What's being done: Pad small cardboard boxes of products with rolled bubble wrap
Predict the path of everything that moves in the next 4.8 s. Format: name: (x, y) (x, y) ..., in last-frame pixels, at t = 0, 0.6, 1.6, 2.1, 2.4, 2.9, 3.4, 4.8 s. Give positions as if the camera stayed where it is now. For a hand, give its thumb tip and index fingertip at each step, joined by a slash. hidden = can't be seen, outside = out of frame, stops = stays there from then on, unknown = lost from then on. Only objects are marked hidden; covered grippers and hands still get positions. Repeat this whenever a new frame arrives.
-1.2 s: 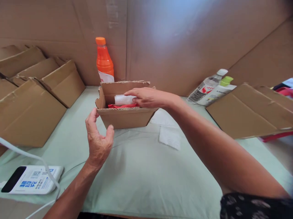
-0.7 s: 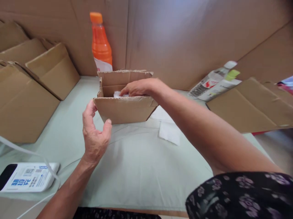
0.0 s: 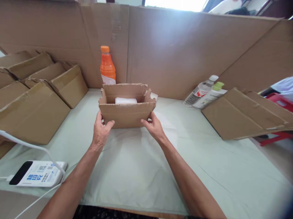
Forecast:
cardboard box with red snack packets: (127, 109) (113, 135) outside (285, 183) (256, 164) stops
bubble wrap roll: (126, 101) (117, 126) hidden hidden hidden hidden hidden hidden
cardboard box with purple and white packs: (34, 116) (34, 116) (34, 116) (34, 116) (34, 116) (34, 116) (30, 111) (93, 145)
white bubble wrap sheet: (169, 133) (169, 133) (169, 133) (169, 133) (169, 133) (169, 133) (169, 133) (145, 116)
left hand: (116, 120)/(110, 108) (89, 145)/(84, 130) (183, 216)/(189, 194) (173, 207)/(176, 197) (162, 198)/(166, 184) (117, 167)/(124, 158) (121, 168)/(125, 160) (85, 159)/(75, 152)
right hand: (144, 121)/(147, 113) (135, 160)/(143, 137) outside unknown

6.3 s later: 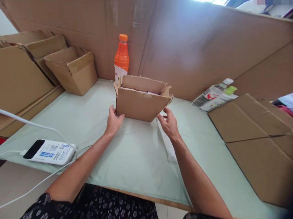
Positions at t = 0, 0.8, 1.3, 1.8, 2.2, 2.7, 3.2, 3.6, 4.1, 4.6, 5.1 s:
white bubble wrap sheet: (168, 146) (150, 167) (135, 145) (138, 147) (133, 145) (132, 142) (135, 152) (134, 150) (134, 150) (138, 151) (137, 149)
left hand: (122, 114)/(113, 105) (130, 145)/(130, 139) (113, 141)/(106, 123) (117, 149)/(116, 134) (121, 158)/(128, 149) (110, 148)/(117, 148) (116, 140)/(115, 127) (127, 160)/(130, 146) (109, 148)/(105, 143) (116, 149)/(115, 135) (116, 148)/(118, 145)
right hand: (158, 115)/(160, 108) (156, 163)/(149, 164) (151, 140)/(150, 129) (164, 154)/(164, 140) (138, 165)/(134, 153) (153, 152)/(147, 152) (156, 142)/(155, 132) (137, 161)/(137, 145) (160, 151)/(161, 147) (162, 154)/(164, 141) (160, 154)/(156, 146)

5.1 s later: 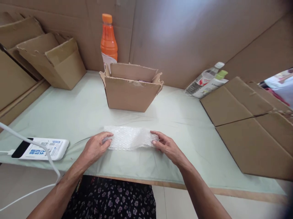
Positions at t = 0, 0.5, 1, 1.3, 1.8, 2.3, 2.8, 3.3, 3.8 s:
cardboard box with purple and white packs: (131, 88) (131, 88) (131, 88) (131, 88) (131, 88) (131, 88) (131, 88) (132, 88) (163, 115)
white bubble wrap sheet: (131, 138) (130, 141) (136, 87) (136, 74) (137, 80) (140, 80) (139, 79) (133, 78) (161, 110)
left hand: (110, 139)/(113, 136) (108, 138)/(111, 136) (109, 94)/(112, 83) (120, 69)/(114, 81) (127, 72)/(110, 81) (129, 68)/(121, 78) (132, 70)/(124, 82) (113, 91)/(109, 81) (133, 114)/(132, 101)
right hand: (154, 141)/(150, 133) (152, 142)/(148, 139) (164, 102)/(158, 97) (157, 75)/(152, 77) (153, 90)/(152, 89) (153, 77)/(150, 77) (145, 76)/(146, 81) (145, 97)/(151, 85) (171, 144)/(188, 131)

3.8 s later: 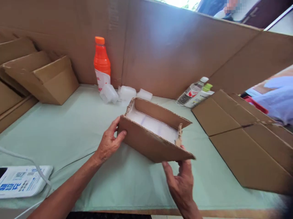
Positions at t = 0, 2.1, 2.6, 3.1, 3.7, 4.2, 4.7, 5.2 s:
cardboard box with purple and white packs: (155, 133) (202, 113) stops
cardboard box with red and beige packets: (46, 79) (46, 79) (55, 82) (89, 131) (115, 120) (122, 116) (123, 116) (119, 117)
left hand: (125, 132)/(123, 117) (105, 107)/(108, 101) (47, 81)/(44, 66) (57, 162)/outside (99, 139)/(85, 127) (105, 134)/(96, 126) (106, 134)/(97, 125) (103, 136)/(94, 125)

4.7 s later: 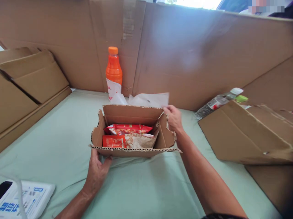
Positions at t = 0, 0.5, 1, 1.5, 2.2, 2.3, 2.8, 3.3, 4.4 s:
clear bubble wrap strip: hidden (199, 201) (121, 199) (118, 198) (118, 191) (122, 191) (121, 189) (121, 218) (113, 204)
left hand: (112, 153)/(103, 140) (109, 156)/(100, 140) (106, 203)/(103, 173) (92, 194)/(94, 166) (96, 185)/(102, 177) (94, 185)/(100, 178) (84, 189)/(89, 177) (88, 183)/(97, 167) outside/(103, 204)

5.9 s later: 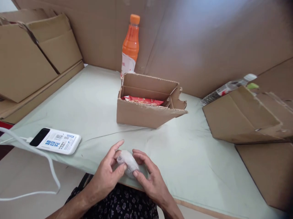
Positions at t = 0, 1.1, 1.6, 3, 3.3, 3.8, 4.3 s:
cardboard box with red and beige packets: (147, 103) (151, 103) (148, 100) (166, 129) (279, 190) outside (242, 145)
clear bubble wrap strip: (128, 163) (143, 112) (142, 111) hidden hidden hidden hidden
left hand: (126, 161)/(123, 141) (129, 116)/(140, 112) (126, 117)/(127, 99) (147, 130)/(138, 123) (162, 151)/(157, 145) (157, 150)/(157, 147) (125, 107)/(127, 103)
right hand: (133, 172)/(131, 158) (155, 109)/(156, 114) (157, 105)/(152, 109) (184, 159)/(199, 134) (260, 200)/outside (269, 188)/outside (177, 141)/(186, 133)

